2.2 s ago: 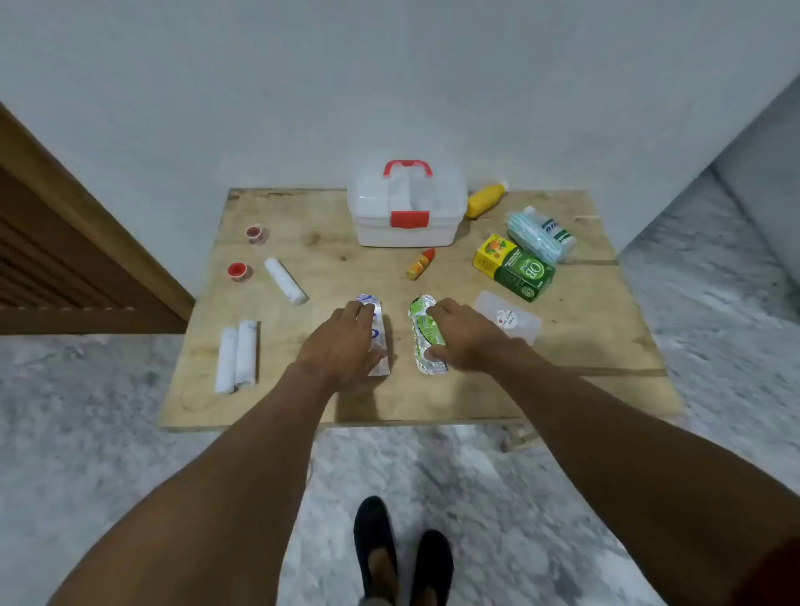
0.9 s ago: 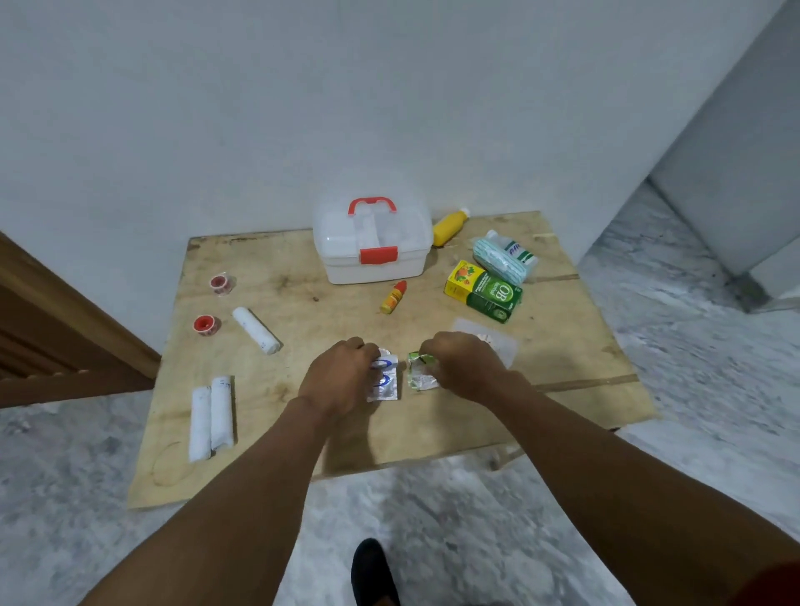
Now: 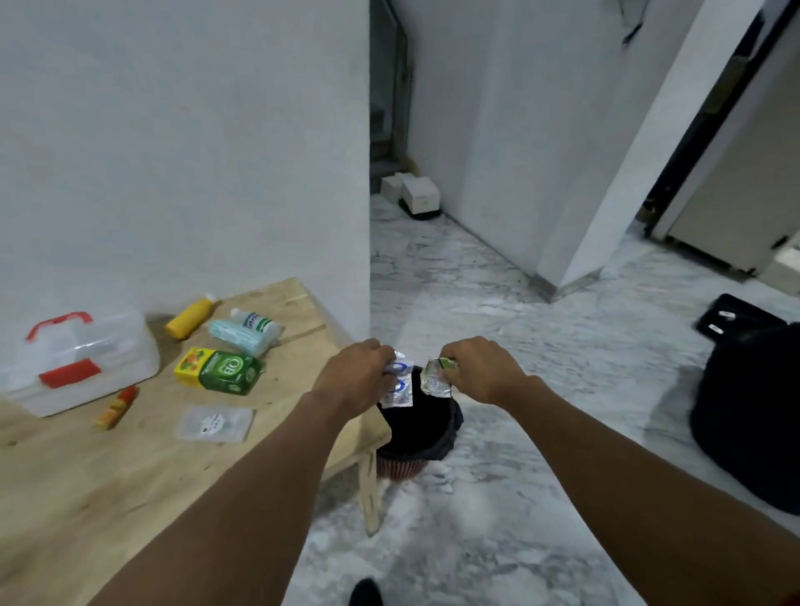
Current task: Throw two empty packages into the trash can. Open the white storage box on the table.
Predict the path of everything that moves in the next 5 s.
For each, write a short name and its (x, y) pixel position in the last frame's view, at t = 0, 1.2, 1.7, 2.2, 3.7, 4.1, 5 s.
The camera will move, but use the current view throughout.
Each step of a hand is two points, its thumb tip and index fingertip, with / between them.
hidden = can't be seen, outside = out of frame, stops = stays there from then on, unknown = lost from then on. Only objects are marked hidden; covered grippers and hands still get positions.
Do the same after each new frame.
white and blue empty package: (398, 381) (415, 380) (412, 410) (424, 375) hidden hidden hidden
green and silver empty package: (436, 377) (439, 372) (414, 388) (414, 388) hidden hidden hidden
left hand: (394, 370)/(387, 363) (406, 378)/(405, 377) (403, 419)/(399, 407) (414, 375)/(403, 363) (160, 453)/(106, 446) (32, 380)/outside (10, 381)/outside
right hand: (443, 369)/(450, 373) (444, 366)/(444, 368) (428, 407)/(421, 402) (431, 363)/(430, 354) (209, 381)/(211, 361) (101, 331)/(102, 316) (72, 394)/(96, 387)

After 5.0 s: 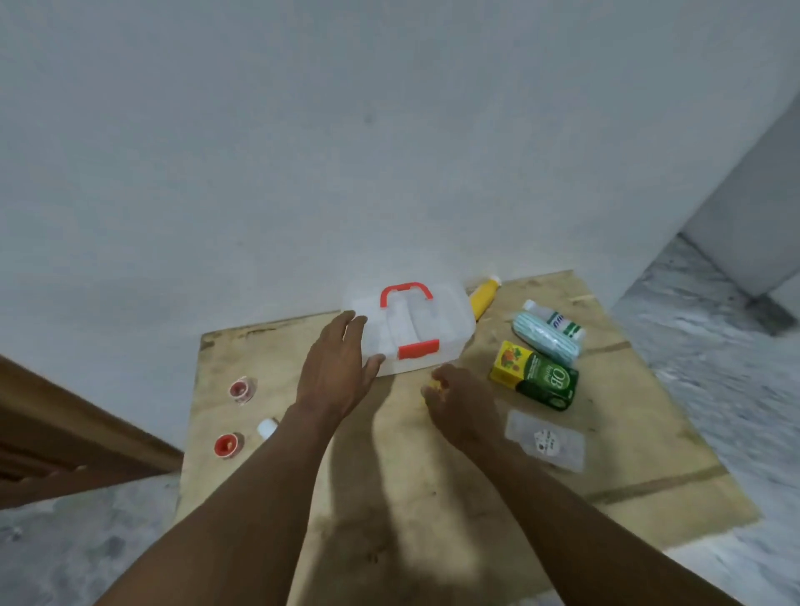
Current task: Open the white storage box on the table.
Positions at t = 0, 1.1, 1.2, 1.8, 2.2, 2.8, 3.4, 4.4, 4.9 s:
white storage box with red handle and latch: (410, 327) (410, 329) (411, 331) (405, 335) (406, 330) (400, 332) (418, 342) (414, 349) (415, 352)
left hand: (376, 358)/(357, 324) (373, 350)/(367, 325) (375, 353)/(370, 327) (375, 356)/(370, 328) (391, 345)/(341, 302) (393, 343)/(352, 302) (410, 370)/(366, 325) (406, 383)/(355, 344) (408, 382)/(353, 342)
right hand: (424, 386)/(432, 378) (413, 341)/(416, 351) (413, 347)/(417, 363) (428, 346)/(433, 329) (432, 344)/(434, 334) (430, 314)/(437, 310) (419, 259)/(430, 256) (416, 241)/(418, 226) (415, 237)/(413, 232)

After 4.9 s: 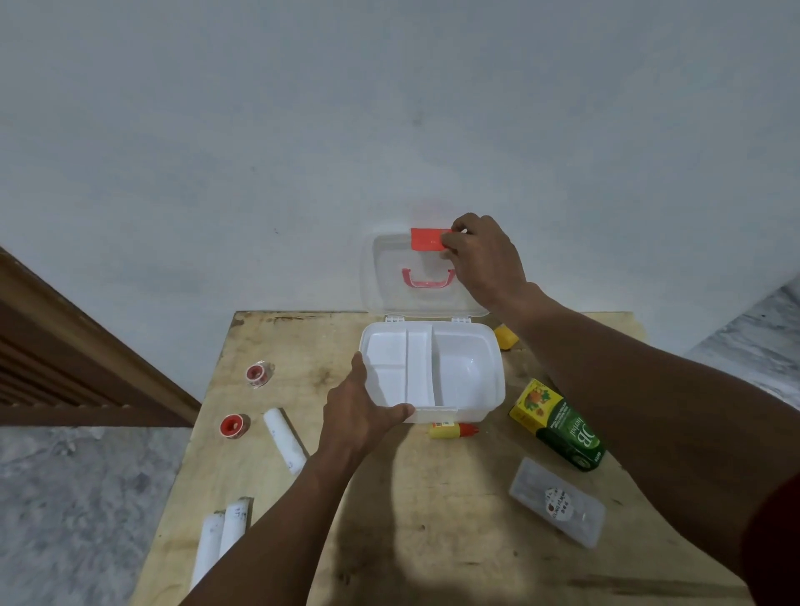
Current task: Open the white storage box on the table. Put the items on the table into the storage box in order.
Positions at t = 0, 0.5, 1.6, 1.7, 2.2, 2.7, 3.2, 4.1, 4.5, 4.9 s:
green and yellow OB Herbal carton: (559, 425) (559, 425) (546, 419) (555, 423) (551, 417) (561, 375) (487, 354) (446, 360) stops
left hand: (415, 403)/(368, 349) (414, 403)/(367, 352) (426, 414)/(371, 350) (422, 411)/(377, 354) (420, 408)/(378, 350) (423, 413)/(381, 351) (422, 411)/(379, 351) (430, 405)/(388, 347) stops
right hand: (452, 250)/(452, 244) (450, 243)/(450, 236) (541, 440)/(547, 428) (555, 445)/(569, 419) (561, 455)/(589, 415) (571, 416)/(594, 367) (508, 375)/(522, 333) (460, 372)/(465, 344) (447, 377)/(455, 345) (450, 371)/(455, 350)

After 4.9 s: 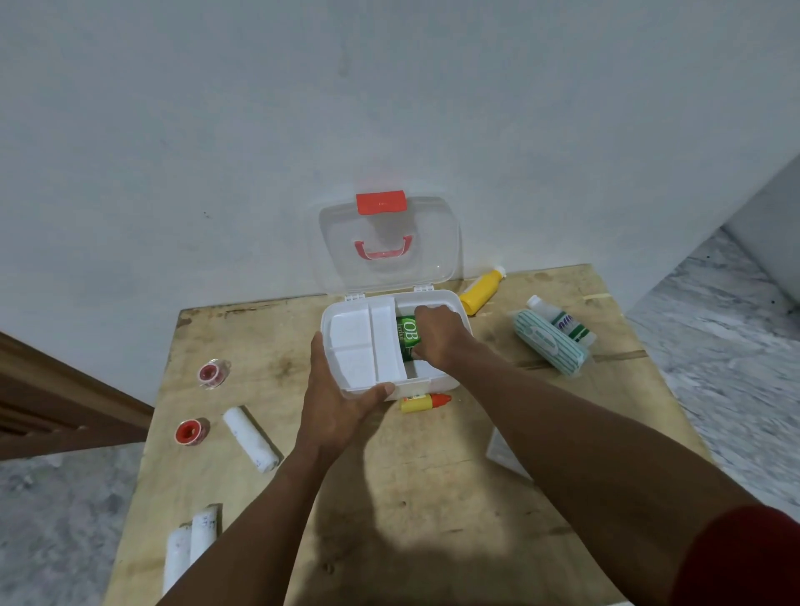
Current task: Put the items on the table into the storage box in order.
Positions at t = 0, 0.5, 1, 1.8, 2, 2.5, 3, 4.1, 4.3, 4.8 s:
light teal wrapped pack: (549, 342) (549, 342) (549, 342) (547, 337) (544, 335) (545, 336) (470, 320) (418, 363) (414, 365) (410, 362)
right hand: (416, 343)/(420, 322) (418, 339)/(413, 330) (437, 322)/(441, 312) (559, 357)/(575, 336) (555, 360)/(573, 340) (561, 358)/(569, 333) (500, 332)/(490, 300) (421, 365)/(433, 337) (414, 369)/(426, 345) (417, 369)/(414, 357)

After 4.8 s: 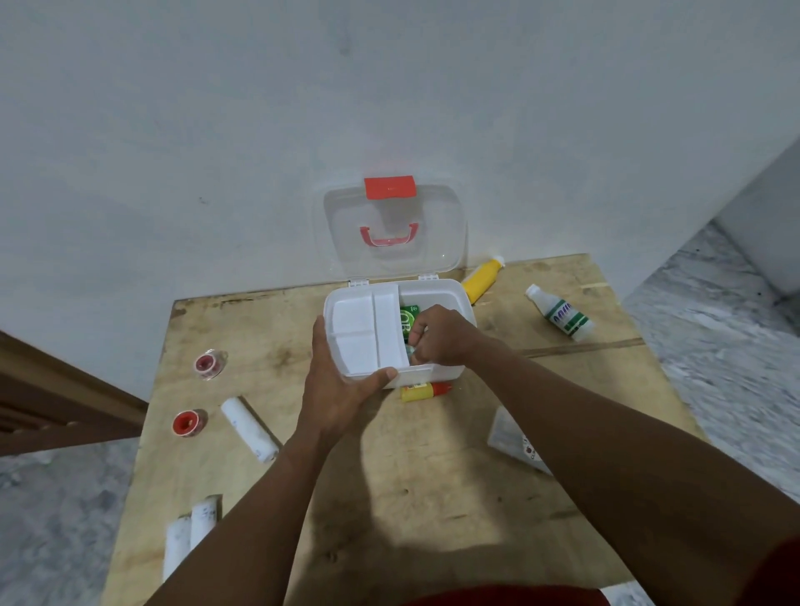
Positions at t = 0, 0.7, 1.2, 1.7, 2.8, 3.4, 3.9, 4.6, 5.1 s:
white storage box with red handle and latch: (398, 331) (396, 335) (399, 336) (405, 343) (404, 330) (402, 330) (398, 330) (400, 332) (408, 318)
small clear plastic case with round label: (518, 441) (518, 441) (527, 435) (530, 399) (424, 314) (410, 314) stops
left hand: (394, 368)/(344, 312) (394, 372)/(341, 313) (395, 371)/(342, 315) (402, 379)/(351, 325) (398, 367)/(346, 308) (397, 363)/(347, 309) (396, 363)/(345, 311) (395, 368)/(347, 311) (401, 358)/(357, 300)
right hand: (419, 359)/(415, 346) (493, 375)/(496, 366) (542, 479)/(555, 430) (563, 441)/(562, 388) (437, 324)/(441, 299) (401, 336)/(414, 300) (401, 334)/(407, 300) (504, 297)/(514, 290) (486, 261)/(505, 259)

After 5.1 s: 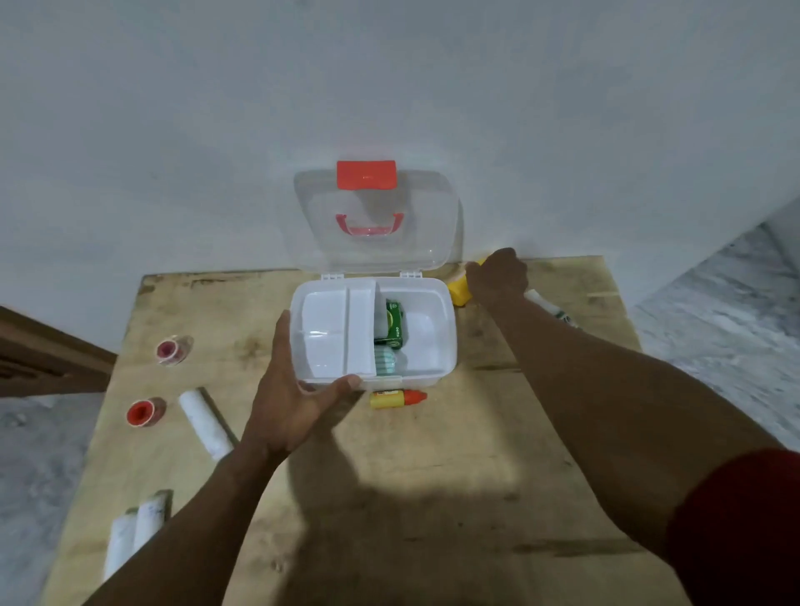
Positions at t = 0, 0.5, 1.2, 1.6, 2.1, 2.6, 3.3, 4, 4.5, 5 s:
white storage box with red handle and latch: (374, 332) (373, 334) (363, 350) (362, 343) (366, 336) (365, 338) (364, 339) (370, 343) (375, 334) (377, 341)
yellow bottle with white cap: (464, 287) (471, 292) (438, 303) (417, 310) (423, 308) stops
white bottle with green label: (554, 311) (554, 311) (554, 311) (554, 311) (554, 311) (554, 311) (554, 311) (539, 312) (532, 310) (536, 326)
left hand: (361, 377)/(318, 308) (362, 376)/(319, 311) (354, 387)/(305, 319) (355, 380)/(307, 318) (357, 374)/(310, 314) (355, 378)/(307, 316) (355, 378)/(310, 316) (353, 383)/(307, 312) (363, 375)/(321, 309) (367, 381)/(324, 318)
right hand: (478, 262)/(500, 261) (469, 271)/(500, 253) (424, 306)/(459, 253) (406, 324)/(421, 277) (414, 318)/(427, 281) (420, 317)/(434, 288) (419, 323)/(427, 272) (527, 336)/(544, 311) (541, 309)/(528, 285) (533, 329)/(535, 288)

